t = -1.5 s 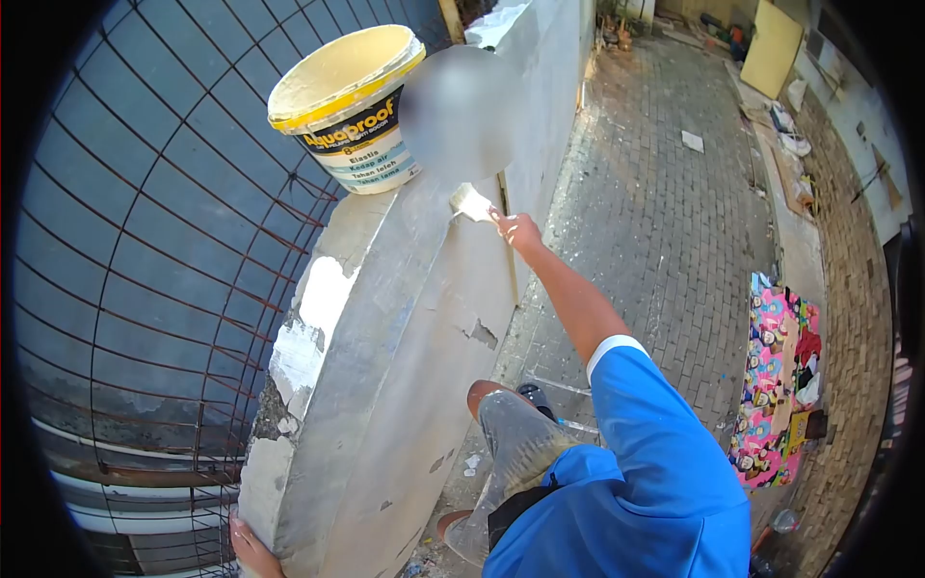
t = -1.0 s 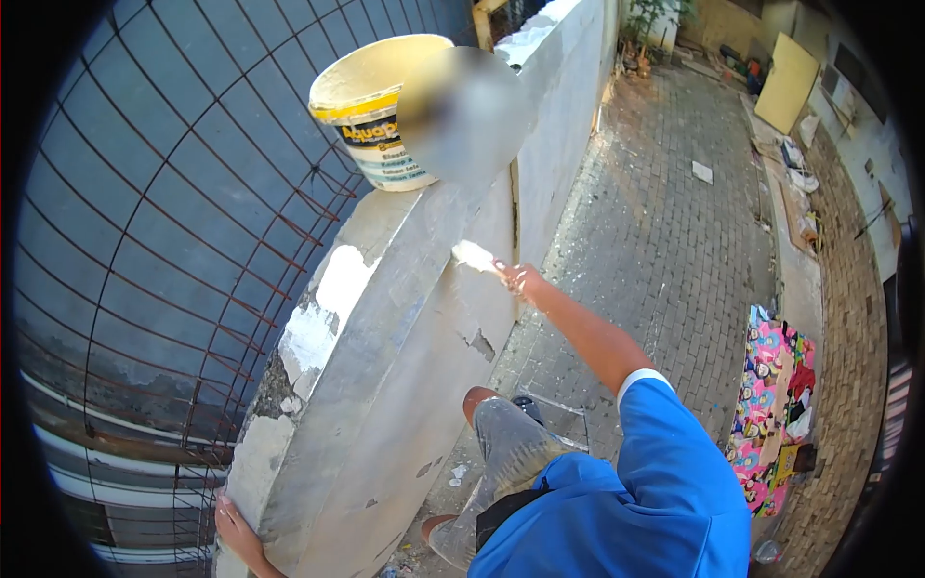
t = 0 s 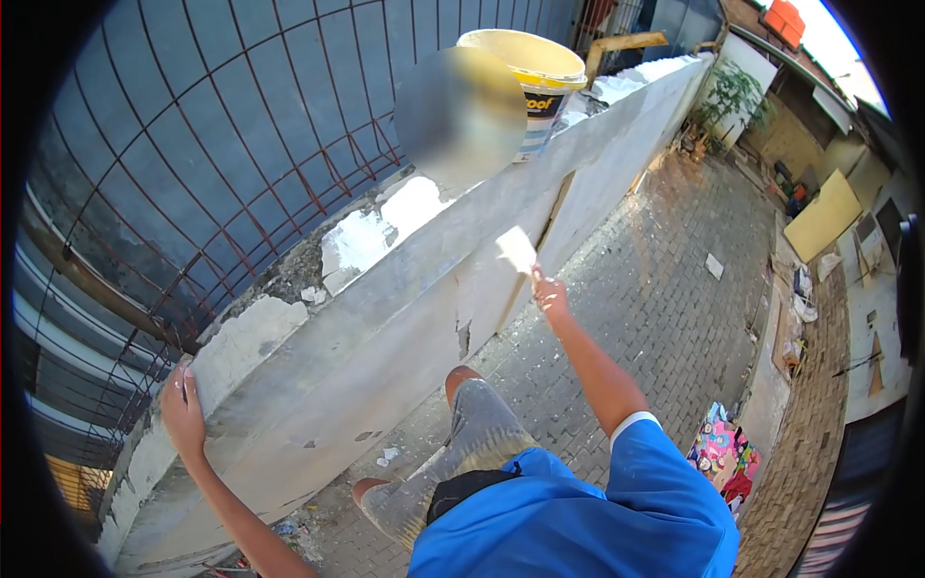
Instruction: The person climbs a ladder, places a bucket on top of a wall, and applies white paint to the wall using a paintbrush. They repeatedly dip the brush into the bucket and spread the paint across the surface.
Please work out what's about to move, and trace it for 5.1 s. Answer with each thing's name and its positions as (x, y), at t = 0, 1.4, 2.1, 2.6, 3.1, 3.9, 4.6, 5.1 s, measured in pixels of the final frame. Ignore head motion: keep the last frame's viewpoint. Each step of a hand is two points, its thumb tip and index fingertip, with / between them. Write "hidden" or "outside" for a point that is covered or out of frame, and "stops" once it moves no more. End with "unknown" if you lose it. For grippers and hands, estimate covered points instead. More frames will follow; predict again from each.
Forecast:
paint-covered paintbrush: (523, 259) (437, 210) (542, 249) (559, 169) (553, 182) (530, 250) (506, 231) (480, 224)
right hand: (534, 266)/(535, 289) (454, 228)/(458, 205) (557, 262)/(547, 278) (567, 181)/(557, 197) (561, 194)/(553, 210) (536, 259)/(527, 274) (516, 246)/(511, 259) (495, 244)/(488, 260)

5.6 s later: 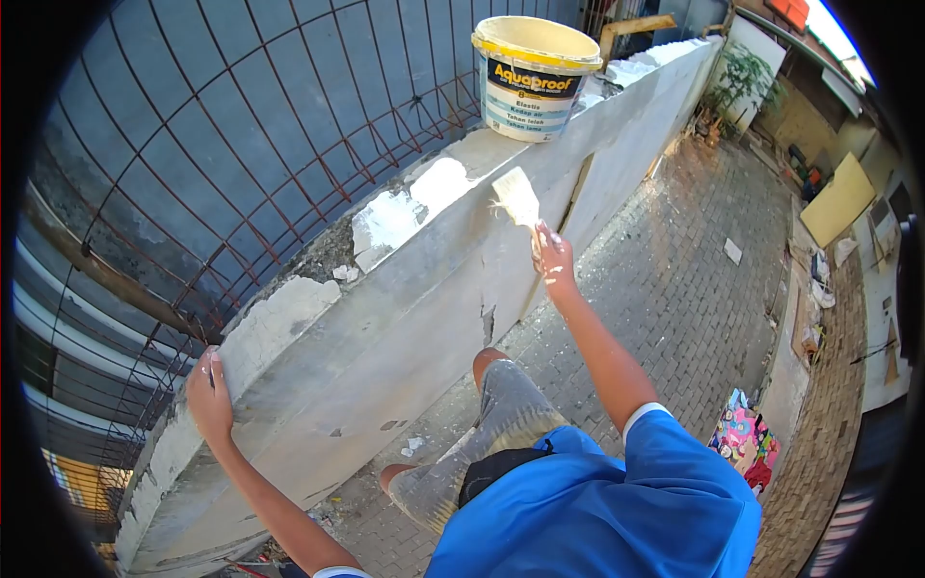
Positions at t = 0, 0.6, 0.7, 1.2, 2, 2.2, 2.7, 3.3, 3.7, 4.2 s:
paint-covered paintbrush: (525, 208) (521, 235) (503, 238) (501, 244) (543, 235) (518, 232) (509, 238) (505, 244) (511, 215) (511, 268)
right hand: (536, 229)/(532, 247) (532, 249)/(532, 267) (519, 251)/(520, 270) (513, 255)/(512, 275) (547, 249)/(537, 270) (526, 246)/(521, 270) (518, 254)/(513, 278) (519, 251)/(514, 270) (531, 230)/(531, 251) (528, 280)/(529, 304)

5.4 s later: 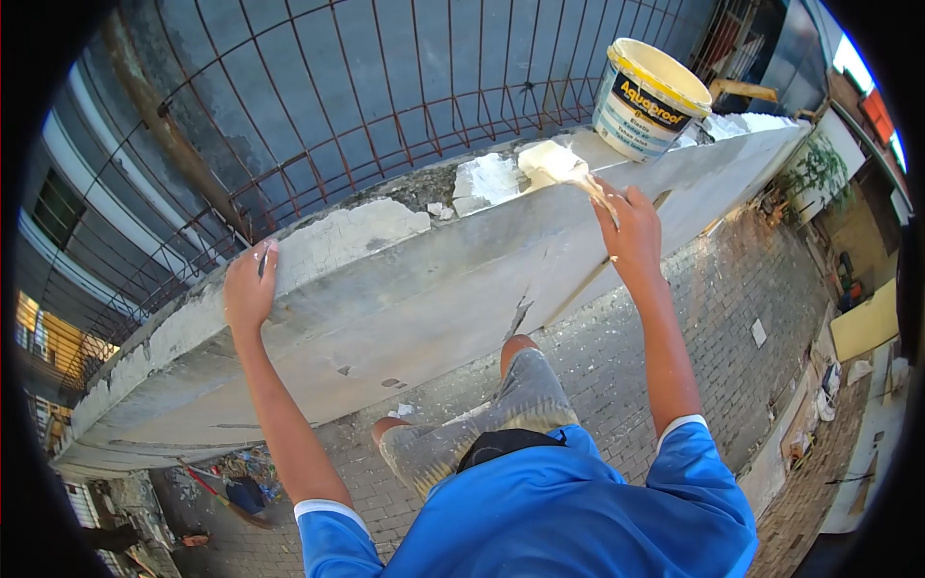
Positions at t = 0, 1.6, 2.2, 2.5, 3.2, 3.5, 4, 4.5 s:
paint-covered paintbrush: (572, 172) (557, 232) (527, 275) (541, 269) (532, 295) (539, 267) (526, 258) (559, 259)
right hand: (601, 202)/(600, 178) (570, 251)/(564, 271) (534, 291)/(528, 303) (551, 284)/(546, 302) (538, 306)/(532, 321) (547, 282)/(543, 300) (534, 275)/(527, 290) (568, 272)/(564, 294)

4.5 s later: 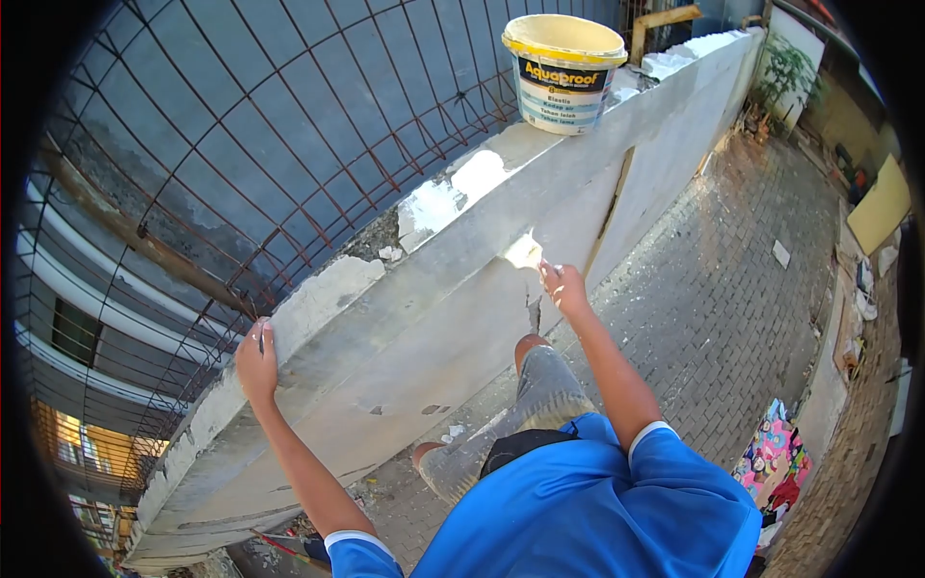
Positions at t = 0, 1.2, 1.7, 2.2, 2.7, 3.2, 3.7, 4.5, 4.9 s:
paint-covered paintbrush: (530, 256) (522, 249) (530, 244) (535, 237) (534, 247) (542, 273) (534, 294) (541, 240) (495, 184)
right hand: (542, 266)/(545, 288) (533, 264)/(528, 279) (541, 259)/(538, 275) (547, 250)/(548, 271) (544, 263)/(549, 287) (551, 289)/(555, 315) (545, 300)/(549, 324) (562, 265)/(562, 266) (530, 198)/(525, 178)

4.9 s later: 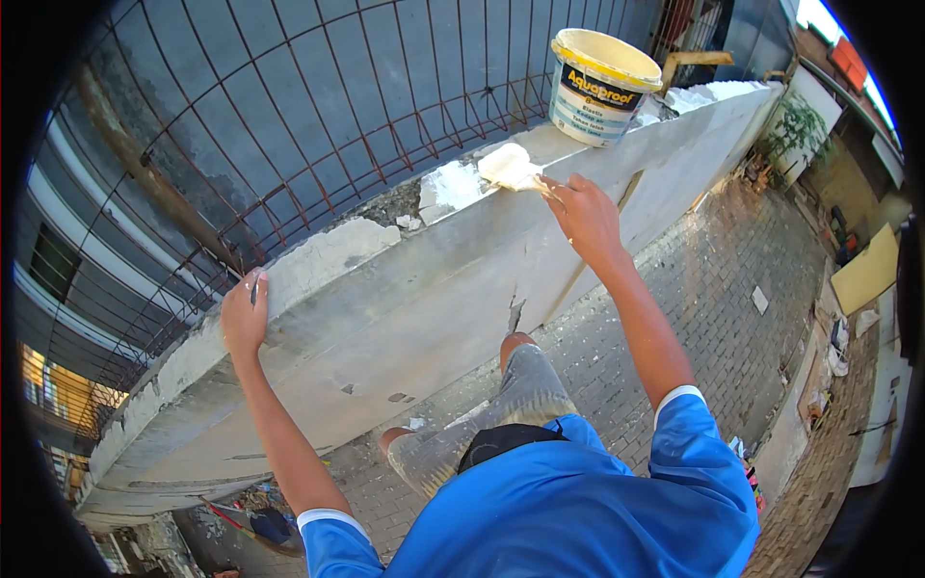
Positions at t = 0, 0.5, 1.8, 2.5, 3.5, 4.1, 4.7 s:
paint-covered paintbrush: (523, 175) (524, 175) (498, 256) (523, 249) (531, 218) (532, 246) (532, 287)
right hand: (554, 194)/(552, 175) (553, 199)/(551, 183) (503, 271)/(499, 270) (525, 272)/(520, 274) (540, 242)/(533, 261) (541, 257)/(541, 281) (539, 292)/(536, 308)

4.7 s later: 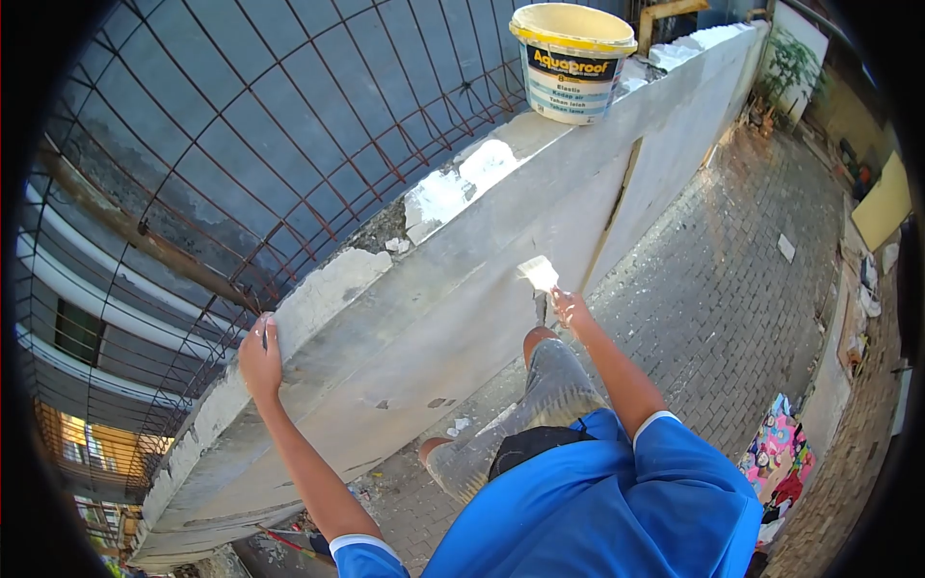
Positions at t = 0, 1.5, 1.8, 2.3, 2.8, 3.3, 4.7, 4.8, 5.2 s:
paint-covered paintbrush: (545, 280) (513, 204) (503, 141) (473, 157) (468, 270) (488, 311) (510, 320) (508, 321) (487, 331)
right hand: (553, 284)/(552, 301) (534, 229)/(539, 214) (519, 151)/(525, 139) (499, 156)/(504, 159) (480, 297)/(476, 298) (498, 327)/(500, 342) (519, 330)/(522, 346) (518, 330)/(521, 346) (508, 341)/(516, 347)

